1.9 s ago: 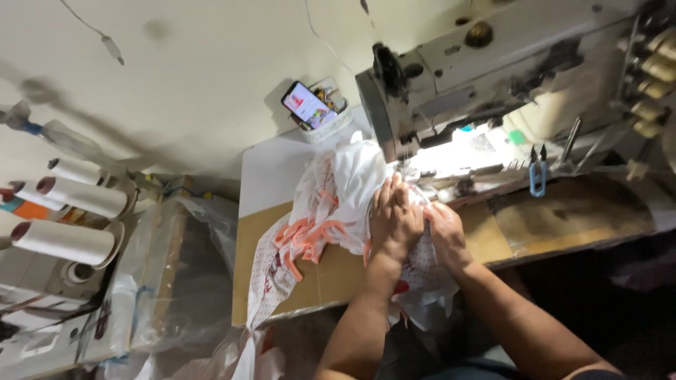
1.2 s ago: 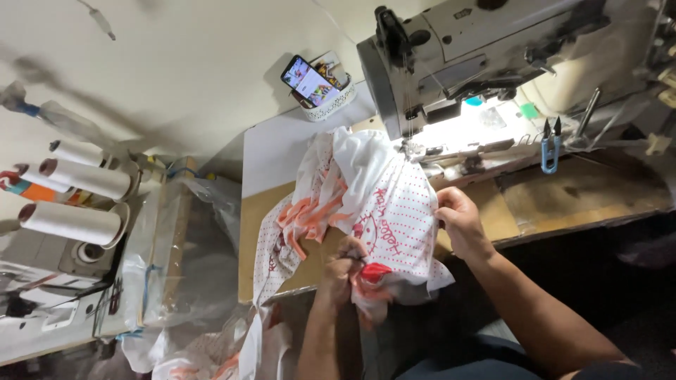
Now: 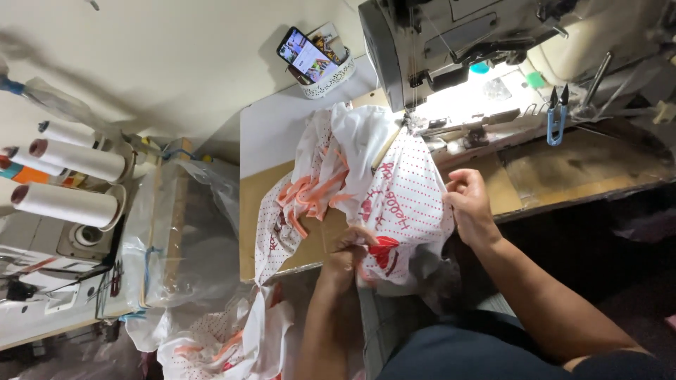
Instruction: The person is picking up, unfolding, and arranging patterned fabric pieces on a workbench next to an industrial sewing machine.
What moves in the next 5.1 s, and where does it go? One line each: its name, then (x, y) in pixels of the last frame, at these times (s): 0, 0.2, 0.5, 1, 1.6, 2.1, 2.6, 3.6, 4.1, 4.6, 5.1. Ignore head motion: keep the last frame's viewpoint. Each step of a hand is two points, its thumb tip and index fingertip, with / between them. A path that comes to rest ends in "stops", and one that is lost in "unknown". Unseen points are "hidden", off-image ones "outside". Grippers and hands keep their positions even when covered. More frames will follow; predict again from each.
white Hello Kitty print garment with orange trim: (386, 201) (385, 203) (383, 198) (384, 199) (375, 183) (370, 168) (369, 168) (353, 166) (367, 165) (379, 169) (374, 169)
left hand: (372, 252)/(382, 240) (367, 253)/(383, 244) (372, 254)/(384, 243) (359, 248)/(374, 237) (336, 183)/(347, 173) (397, 207)/(399, 202) (385, 205)/(393, 197) (408, 136)/(404, 117) (409, 139)/(402, 115) (398, 149)/(386, 125) (368, 209)/(370, 177)
right hand: (443, 196)/(451, 174) (452, 194)/(456, 181) (439, 197)/(449, 173) (438, 193)/(436, 203) (433, 172)/(431, 177) (432, 161)/(433, 168) (433, 156)/(435, 166) (423, 174)/(425, 181) (437, 170)/(436, 179) (441, 174)/(442, 181) (440, 169)/(440, 175)

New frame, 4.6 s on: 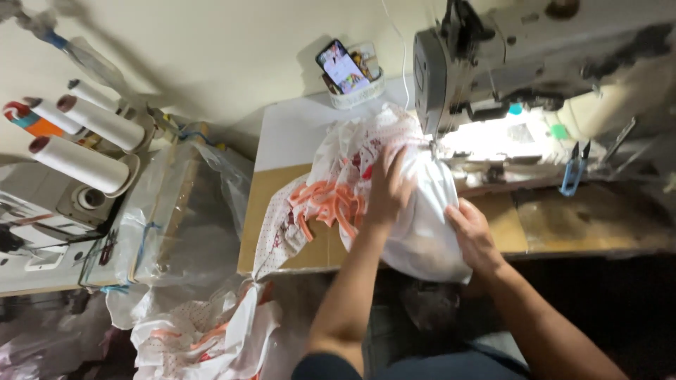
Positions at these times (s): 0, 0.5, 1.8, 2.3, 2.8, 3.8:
white Hello Kitty print garment with orange trim: (391, 190) (386, 188) (347, 164) (375, 163) (431, 162) (329, 186)
left hand: (412, 174)/(406, 149) (373, 226)/(381, 196) (332, 173)/(334, 169) unknown
right hand: (448, 206)/(448, 212) (448, 201)/(446, 207) (503, 291)/(497, 292) (577, 359)/(570, 357) outside (584, 217)/(585, 212)

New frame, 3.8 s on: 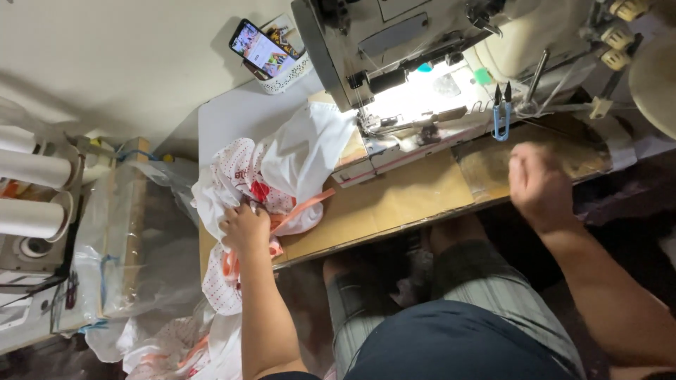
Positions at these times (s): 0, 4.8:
white Hello Kitty print garment with orange trim: (269, 179) outside
left hand: (256, 211)/(248, 212) outside

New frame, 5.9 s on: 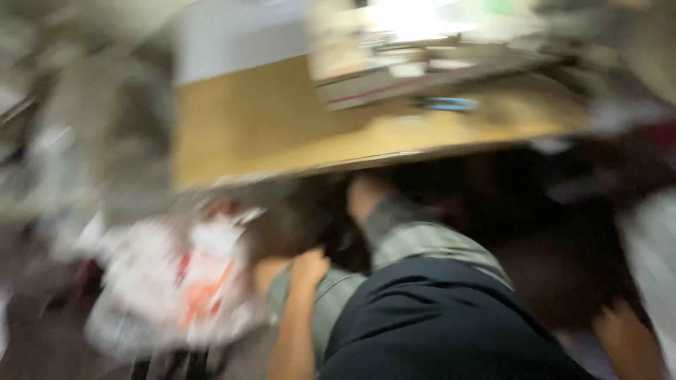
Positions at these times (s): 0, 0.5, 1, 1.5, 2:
black eyeglasses: hidden (534, 279) (374, 269) (346, 256) (379, 262)
small red and white packet: hidden hidden (400, 255) (388, 246) (403, 206)
left hand: (324, 261)/(323, 257) (376, 268)/(382, 252) (346, 265)/(357, 249) (330, 267)/(328, 256) (337, 314)/(346, 296)
right hand: (603, 324)/(601, 326) (539, 293)/(552, 298) (384, 273)/(402, 269) (380, 259)/(377, 247) (395, 216)/(386, 211)

